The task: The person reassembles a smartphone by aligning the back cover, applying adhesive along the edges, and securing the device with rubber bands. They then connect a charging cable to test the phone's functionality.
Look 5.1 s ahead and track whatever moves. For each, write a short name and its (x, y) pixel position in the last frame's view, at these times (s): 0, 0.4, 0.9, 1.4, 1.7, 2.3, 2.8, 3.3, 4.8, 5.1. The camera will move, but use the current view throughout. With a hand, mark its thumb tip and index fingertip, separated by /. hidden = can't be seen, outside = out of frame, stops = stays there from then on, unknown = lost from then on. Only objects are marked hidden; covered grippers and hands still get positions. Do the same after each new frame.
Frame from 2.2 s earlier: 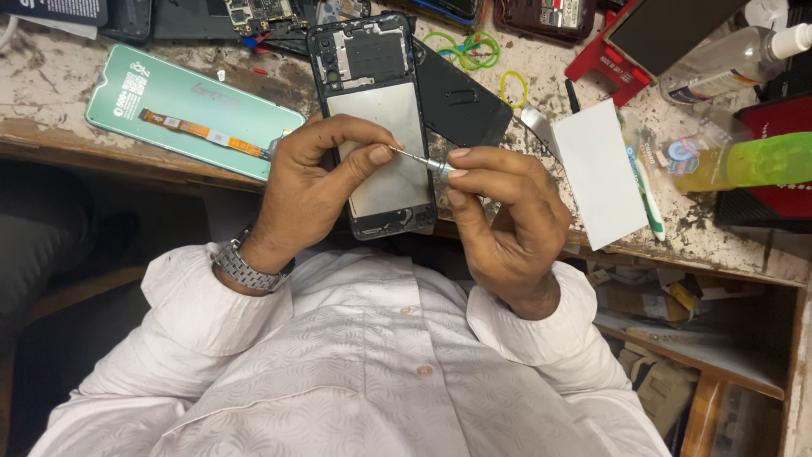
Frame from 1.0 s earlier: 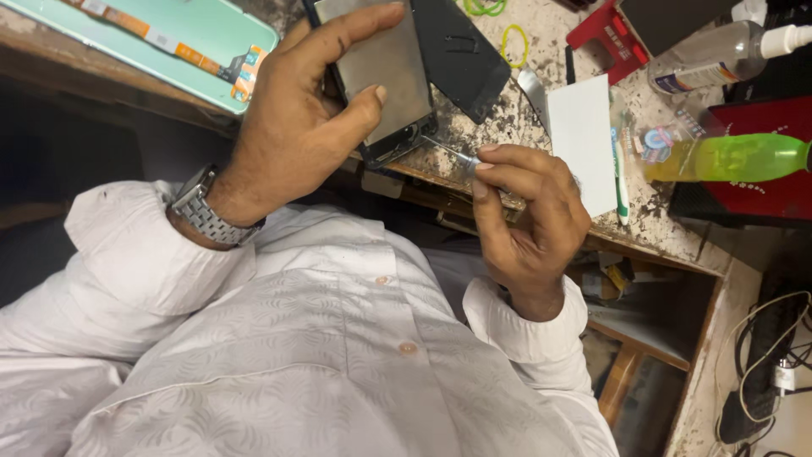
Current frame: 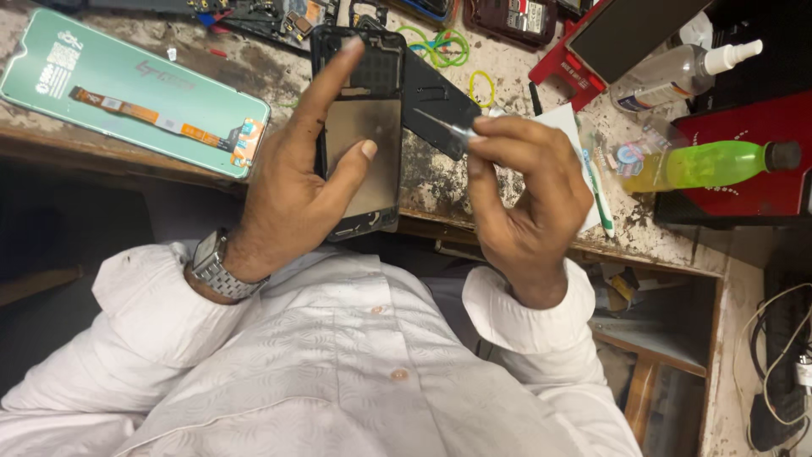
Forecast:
black phone frame with silver plate: (359, 133) (369, 142) (368, 145) (366, 148) (363, 147) (357, 149) (352, 155) (350, 148) (358, 136) (356, 134)
silver precision screwdriver: (473, 136) (466, 133) (454, 128) (459, 127) (461, 118) (455, 120) (449, 129) (445, 116) (507, 89) (491, 107)
left hand: (367, 149)/(346, 61) (370, 157)/(333, 55) (368, 165)/(343, 55) (367, 167)/(332, 61) (364, 165)/(324, 60) (359, 165)/(318, 61) (353, 169)/(313, 68) (351, 168)/(307, 67) (365, 154)/(334, 69) (364, 152)/(362, 100)
right hand: (474, 153)/(482, 148) (463, 144)/(466, 137) (440, 141)/(446, 127) (459, 140)/(468, 109) (465, 135)/(503, 128) (456, 132)/(492, 132) (433, 141)/(456, 121) (438, 124)/(471, 119) (496, 86)/(503, 64) (484, 110)/(488, 90)

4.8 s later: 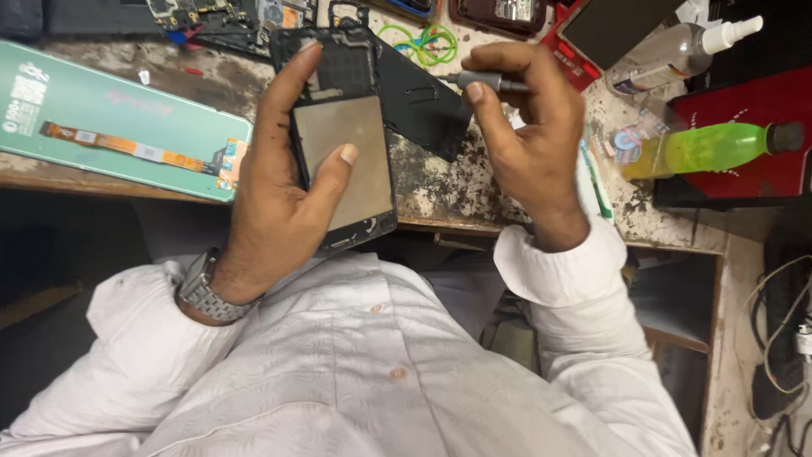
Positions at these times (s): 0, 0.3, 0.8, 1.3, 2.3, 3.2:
black phone frame with silver plate: (336, 136) (333, 133) (343, 133) (337, 117) (333, 118) (343, 134)
silver precision screwdriver: (485, 81) (469, 97) (464, 138) (434, 148) (436, 154) (461, 88)
left hand: (345, 153)/(307, 67) (343, 151)/(338, 98) (376, 152)/(375, 111) (356, 131)/(367, 121) (353, 131)/(370, 115) (355, 154)/(371, 142)
right hand: (473, 78)/(480, 56) (462, 101)/(465, 80) (463, 149)/(479, 130) (430, 156)/(443, 139) (433, 161)/(446, 141) (452, 94)/(463, 76)

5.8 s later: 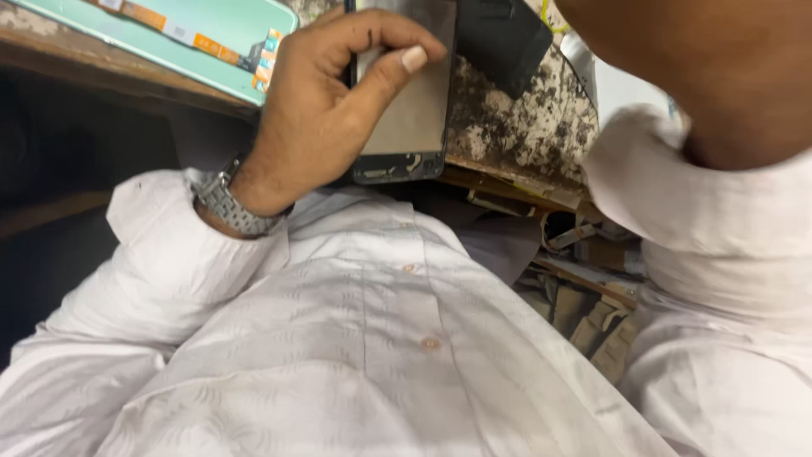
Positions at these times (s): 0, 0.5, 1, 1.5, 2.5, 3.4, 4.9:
black phone frame with silver plate: (403, 61) (397, 52) (396, 41) (387, 39) (392, 44) (399, 39) (399, 28)
silver precision screwdriver: hidden hidden hidden (484, 95) (473, 82) (583, 93) (521, 162)
left hand: (415, 51)/(431, 47) (411, 63)/(425, 56) (410, 57)/(424, 52) (383, 41)/(413, 39) (390, 44)/(422, 32) (404, 63)/(434, 31) (383, 60)/outside

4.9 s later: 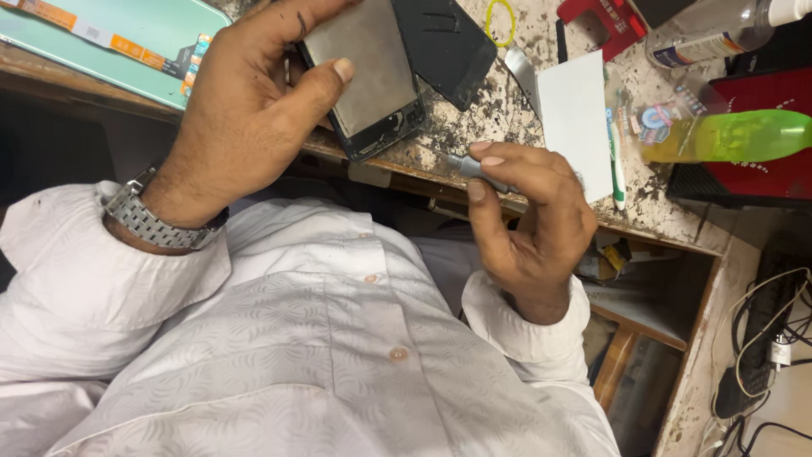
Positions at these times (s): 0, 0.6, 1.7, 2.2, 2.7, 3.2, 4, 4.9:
black phone frame with silver plate: (355, 38) (356, 38) (339, 23) (344, 29) (351, 35) (357, 35) (354, 30) (365, 64)
silver precision screwdriver: (480, 171) (460, 168) (488, 173) (464, 153) (441, 154) (440, 152) (489, 127) (517, 34)
left hand: (340, 70)/outside (343, 70)/(356, 1) (312, 50)/outside (337, 73)/outside (344, 79)/outside (349, 80)/(378, 3) (350, 85)/(388, 11) (348, 113)/(395, 66)
right hand: (476, 175)/(495, 166) (462, 176)/(475, 173) (483, 178)/(516, 176) (463, 162)/(484, 157) (444, 161)/(458, 159) (441, 161)/(454, 156) (486, 142)/(506, 136) (514, 54)/(546, 40)

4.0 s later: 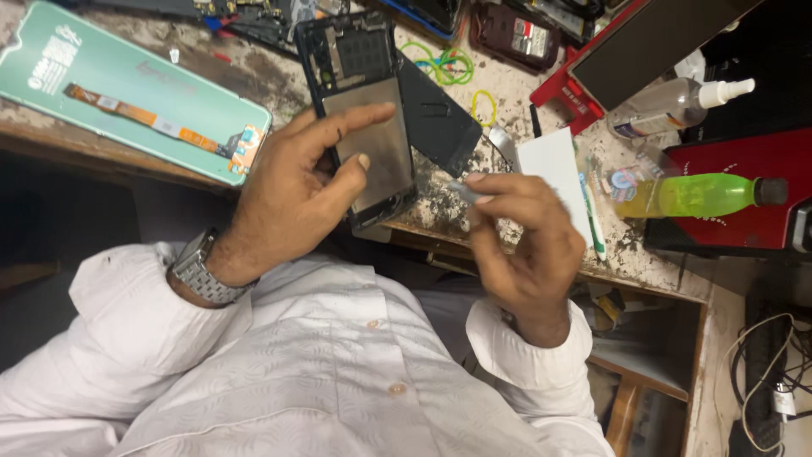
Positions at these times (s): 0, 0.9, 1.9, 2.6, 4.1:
black phone frame with silver plate: (360, 121) (369, 146) (376, 143) (364, 130) (341, 110)
silver precision screwdriver: (472, 194) (488, 124) (475, 127) (476, 160) (451, 196)
left hand: (356, 162)/(387, 107) (353, 184)/(393, 147) (358, 179)/(399, 143) (350, 166)/(386, 128) (345, 156)/(349, 91)
right hand: (471, 206)/(486, 202) (488, 138)/(511, 130) (475, 140)/(499, 138) (475, 172)/(499, 167) (452, 205)/(463, 200)

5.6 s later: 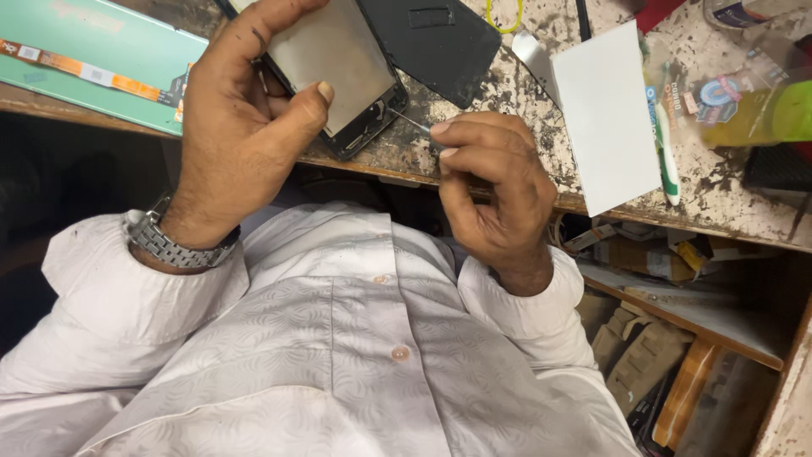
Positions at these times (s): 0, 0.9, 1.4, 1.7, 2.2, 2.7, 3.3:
black phone frame with silver plate: (315, 41) (315, 40) (314, 21) (309, 21) (307, 23) (302, 23) (310, 4)
silver precision screwdriver: (441, 137) (445, 124) (453, 131) (447, 127) (435, 122) (454, 123) hidden
left hand: (319, 92)/(311, 1) (326, 95)/(321, 1) (329, 99)/outside (333, 94)/outside (328, 94)/outside (328, 95)/outside (328, 83)/outside
right hand: (449, 154)/(454, 158) (446, 147)/(476, 130) (452, 152)/(488, 142) (445, 150)/(469, 124) (440, 148)/(438, 96) (466, 125)/(481, 88) (471, 0)/outside

